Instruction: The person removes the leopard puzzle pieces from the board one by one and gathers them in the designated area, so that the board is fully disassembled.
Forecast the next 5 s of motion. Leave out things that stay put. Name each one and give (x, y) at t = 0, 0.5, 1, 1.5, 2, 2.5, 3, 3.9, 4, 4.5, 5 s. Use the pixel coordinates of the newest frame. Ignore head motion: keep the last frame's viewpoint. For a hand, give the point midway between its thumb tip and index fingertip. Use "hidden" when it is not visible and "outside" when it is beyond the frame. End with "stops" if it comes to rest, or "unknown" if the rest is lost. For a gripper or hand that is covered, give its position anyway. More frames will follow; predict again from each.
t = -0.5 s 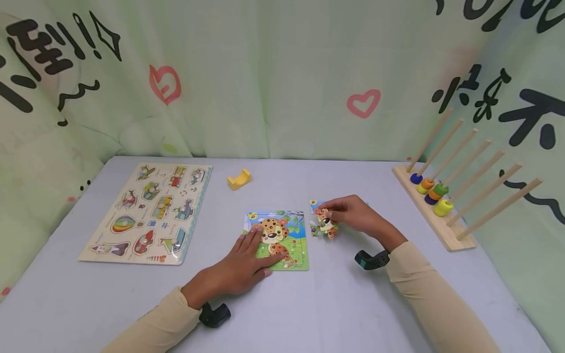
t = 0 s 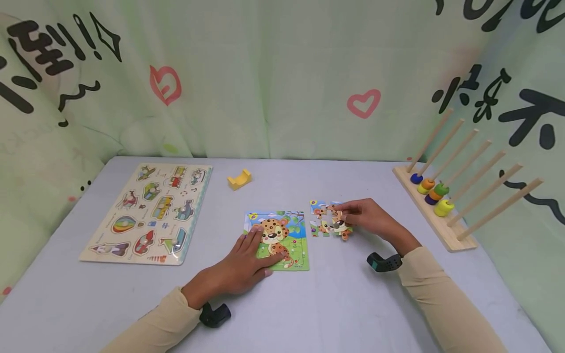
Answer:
blue and green edge puzzle piece: (298, 231) (298, 231) (298, 231) (298, 231) (298, 231) (298, 231) (298, 235) (304, 231) (309, 231) (337, 230) (361, 228)
right hand: (344, 212) (348, 217) (346, 210) (324, 205) (299, 216) (294, 222) (294, 227) (304, 220) (308, 220) (336, 220) (358, 219)

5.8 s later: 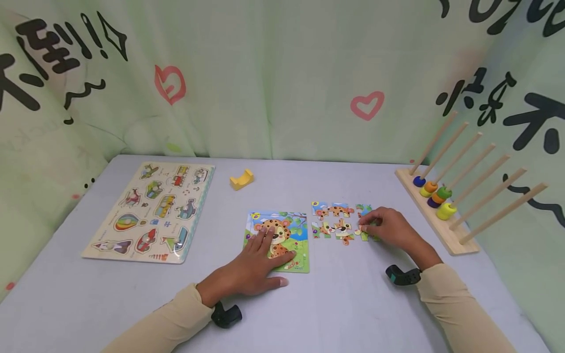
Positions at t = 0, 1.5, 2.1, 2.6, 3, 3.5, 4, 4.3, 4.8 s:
green grass corner puzzle piece: hidden (258, 253) (258, 253) (258, 253) (258, 253) (257, 252) (257, 252) (257, 252) (263, 242)
right hand: (367, 224) (315, 212) (282, 217) (265, 228) (264, 230) (261, 228) (261, 237) (262, 243) (269, 229)

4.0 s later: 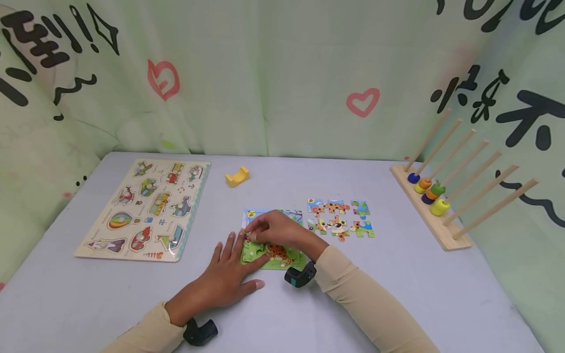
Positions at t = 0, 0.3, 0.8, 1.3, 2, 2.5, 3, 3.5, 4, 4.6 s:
green grass corner puzzle piece: (253, 250) (254, 250) (259, 239) (280, 229) (298, 229) (318, 243) (321, 247) (320, 252) stops
right hand: (258, 235) (259, 240) (265, 226) (282, 213) (304, 219) (321, 231) (326, 236) (327, 235) (318, 226) (287, 231)

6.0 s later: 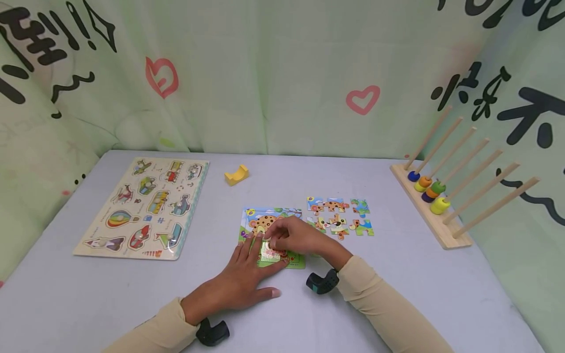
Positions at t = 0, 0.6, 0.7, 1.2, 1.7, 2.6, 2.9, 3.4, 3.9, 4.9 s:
leopard body puzzle piece: (272, 251) (274, 249) (277, 246) (292, 240) (307, 241) (344, 251) (346, 252) stops
right hand: (277, 240) (278, 237) (279, 235) (297, 227) (313, 230) (347, 239) (350, 240) (345, 229) (307, 227) (289, 237)

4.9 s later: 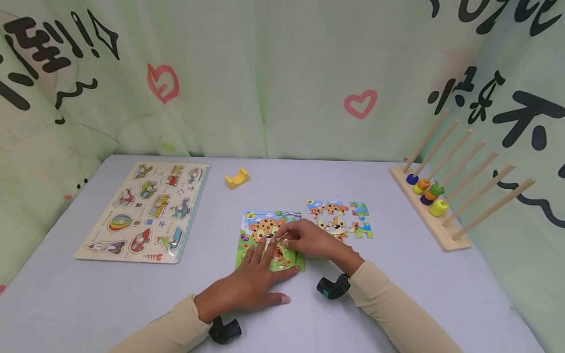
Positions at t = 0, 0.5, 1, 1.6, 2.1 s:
leopard tail corner puzzle piece: (290, 256) (288, 256) (308, 243) (345, 245) (367, 249)
right hand: (289, 239) (288, 245) (311, 228) (346, 230) (369, 236)

